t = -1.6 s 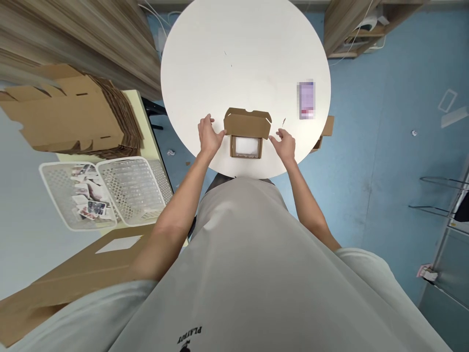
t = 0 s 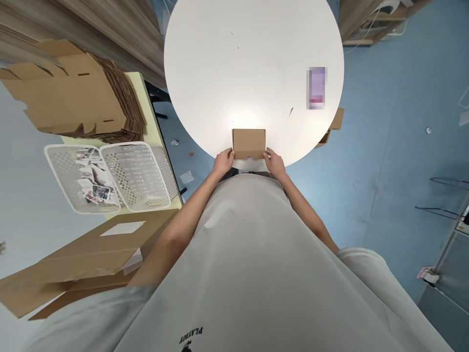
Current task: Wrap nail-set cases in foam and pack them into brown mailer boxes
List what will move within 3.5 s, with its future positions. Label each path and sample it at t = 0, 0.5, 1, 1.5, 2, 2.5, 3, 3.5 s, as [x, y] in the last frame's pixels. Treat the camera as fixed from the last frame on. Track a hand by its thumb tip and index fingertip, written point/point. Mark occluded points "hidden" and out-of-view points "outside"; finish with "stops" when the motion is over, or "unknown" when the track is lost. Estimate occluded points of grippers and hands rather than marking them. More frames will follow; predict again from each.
small brown mailer box: [249, 144] [249, 148] [250, 147] [250, 146] [255, 141] [256, 137] [256, 134] [257, 132]
left hand: [235, 153]/[238, 155] [239, 153]/[239, 156] [237, 157]/[238, 155] [235, 155]/[237, 152] [240, 142]/[237, 151] [241, 135]/[237, 147] [241, 132]/[237, 139] [239, 132]/[236, 134]
right hand: [265, 153]/[264, 150] [264, 156]/[262, 164] [266, 158]/[263, 162] [264, 156]/[261, 155] [268, 142]/[272, 156] [268, 135]/[274, 149] [270, 130]/[274, 141] [272, 133]/[274, 140]

